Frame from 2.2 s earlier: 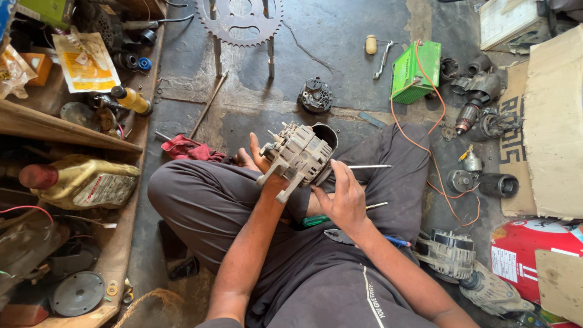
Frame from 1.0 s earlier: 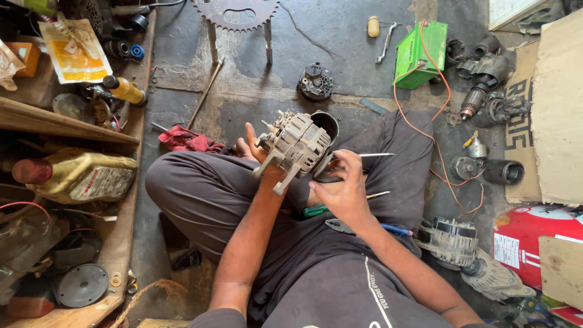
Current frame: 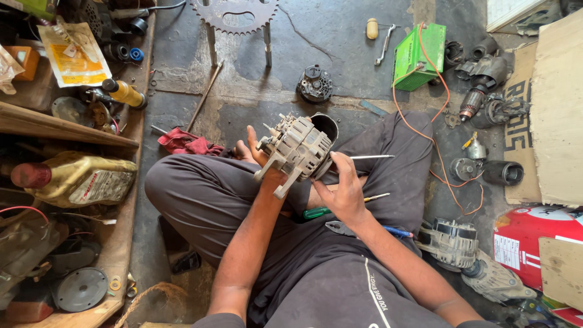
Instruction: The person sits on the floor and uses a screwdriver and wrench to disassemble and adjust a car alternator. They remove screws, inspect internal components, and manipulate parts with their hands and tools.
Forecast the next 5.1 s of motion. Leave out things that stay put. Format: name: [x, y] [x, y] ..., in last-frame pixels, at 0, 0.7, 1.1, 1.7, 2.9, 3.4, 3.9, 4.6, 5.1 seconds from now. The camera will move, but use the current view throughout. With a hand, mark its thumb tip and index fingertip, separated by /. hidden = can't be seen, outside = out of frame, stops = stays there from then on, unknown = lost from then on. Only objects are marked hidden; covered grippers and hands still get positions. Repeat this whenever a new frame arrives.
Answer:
silver car alternator: [297, 149] [297, 148] [322, 132] [323, 131] [325, 132] [323, 128] [321, 129] [309, 135] [307, 132]
black perforated alternator end cover: [314, 85] [314, 85] [314, 85] [314, 85] [314, 85] [308, 83] [362, 63] [327, 122] [323, 117]
left hand: [261, 127]/[298, 125] [250, 123]/[284, 117] [291, 112]/[303, 96] [314, 115]/[306, 94] [311, 165]/[312, 106] [308, 157]/[303, 115] [304, 146]/[303, 114] [311, 157]/[300, 109] [317, 150]/[298, 109]
right hand: [314, 179]/[334, 154] [351, 167]/[345, 166] [344, 145]/[344, 119] [344, 142]/[339, 123] [361, 124]/[359, 116] [297, 101]/[309, 64] [350, 95]/[366, 46] [342, 149]/[311, 113] [340, 145]/[315, 110]

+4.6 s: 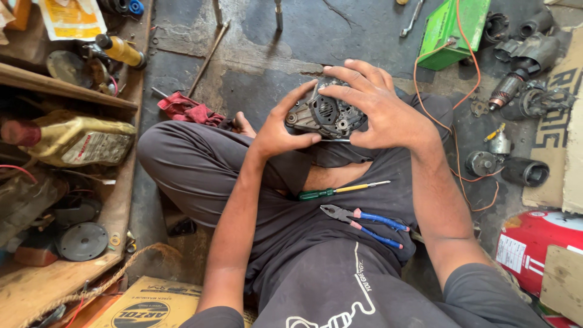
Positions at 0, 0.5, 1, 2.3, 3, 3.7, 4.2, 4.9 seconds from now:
silver car alternator: [319, 114] [316, 113] [316, 112] [325, 113] [323, 114] [321, 119] [320, 114] [329, 108]
left hand: [318, 139]/[312, 84] [326, 133]/[308, 85] [323, 132]/[307, 87] [336, 140]/[312, 80] [334, 138]/[311, 83] stops
right hand: [353, 135]/[321, 92] [351, 130]/[327, 89] [350, 131]/[325, 91] [347, 132]/[344, 82] [316, 52]/[322, 37] [303, 67]/[310, 48] [335, 51]/[336, 51] [347, 86]/[352, 91]

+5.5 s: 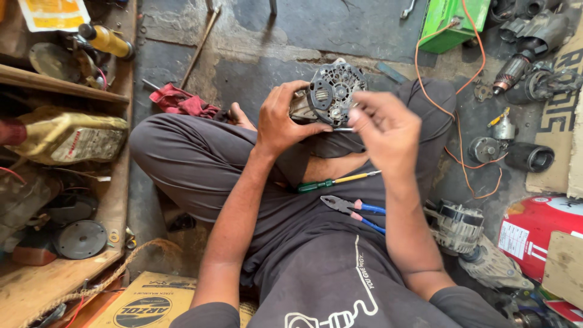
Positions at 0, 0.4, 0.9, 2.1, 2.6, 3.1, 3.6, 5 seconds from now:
small metal nut: [353, 106] [335, 116] stops
right hand: [354, 111]/[358, 96] [339, 119]/[340, 106] [340, 120]/[341, 108] [340, 119]/[342, 108] [339, 117]/[343, 108] [336, 123]/[351, 119] [350, 118]/[349, 106] [341, 118]/[341, 107]

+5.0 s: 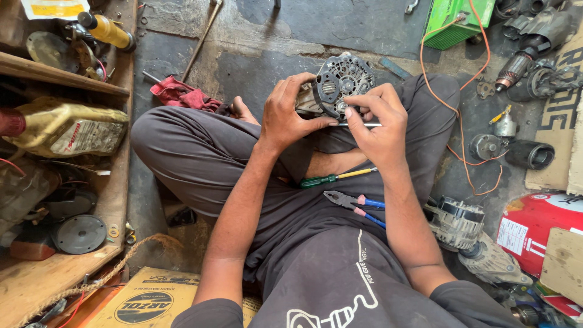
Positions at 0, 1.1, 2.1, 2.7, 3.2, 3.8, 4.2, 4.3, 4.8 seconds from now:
silver car alternator: [331, 90] [332, 90] [333, 90] [332, 89] [334, 85] [333, 80] stops
black perforated alternator end cover: [343, 83] [345, 83] [345, 83] [344, 81] [345, 77] [345, 72] stops
left hand: [335, 122]/[312, 77] [336, 123]/[312, 76] [336, 123]/[313, 77] [335, 122]/[312, 77] [336, 117]/[312, 70] [336, 112]/[313, 63] stops

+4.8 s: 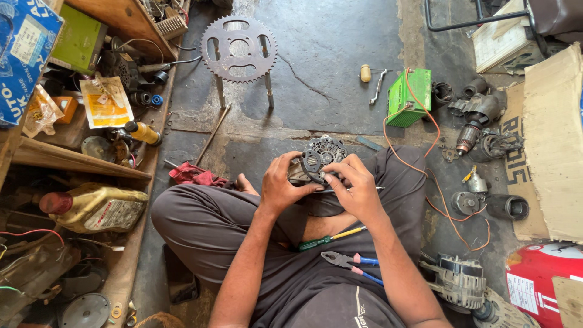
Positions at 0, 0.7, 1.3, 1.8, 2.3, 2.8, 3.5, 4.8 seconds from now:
left hand: [322, 187]/[299, 153] [321, 187]/[299, 153] [321, 190]/[326, 133] [319, 186]/[320, 135] stops

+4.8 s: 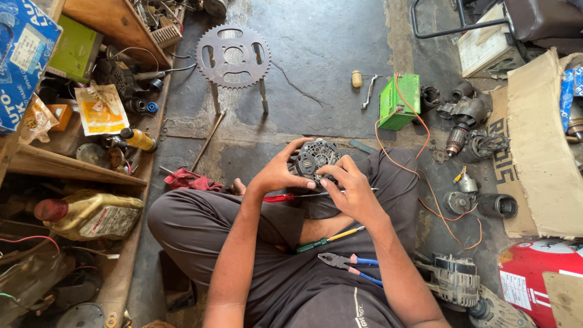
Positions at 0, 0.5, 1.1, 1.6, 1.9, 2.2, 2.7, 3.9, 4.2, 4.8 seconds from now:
left hand: [313, 189]/[312, 140] [313, 188]/[311, 140] [314, 188]/[312, 140] [314, 188]/[311, 141] [313, 188]/[311, 140] [314, 188]/[311, 140] [317, 180]/[313, 137] [322, 181]/[318, 170] stops
right hand: [321, 183]/[322, 170] [322, 183]/[322, 171] [322, 182]/[323, 170] [321, 182]/[326, 173] [322, 184]/[323, 172] [323, 184]/[324, 173] [323, 184]/[324, 173] [336, 183]/[328, 169] [342, 182]/[330, 170] [342, 178]/[331, 169]

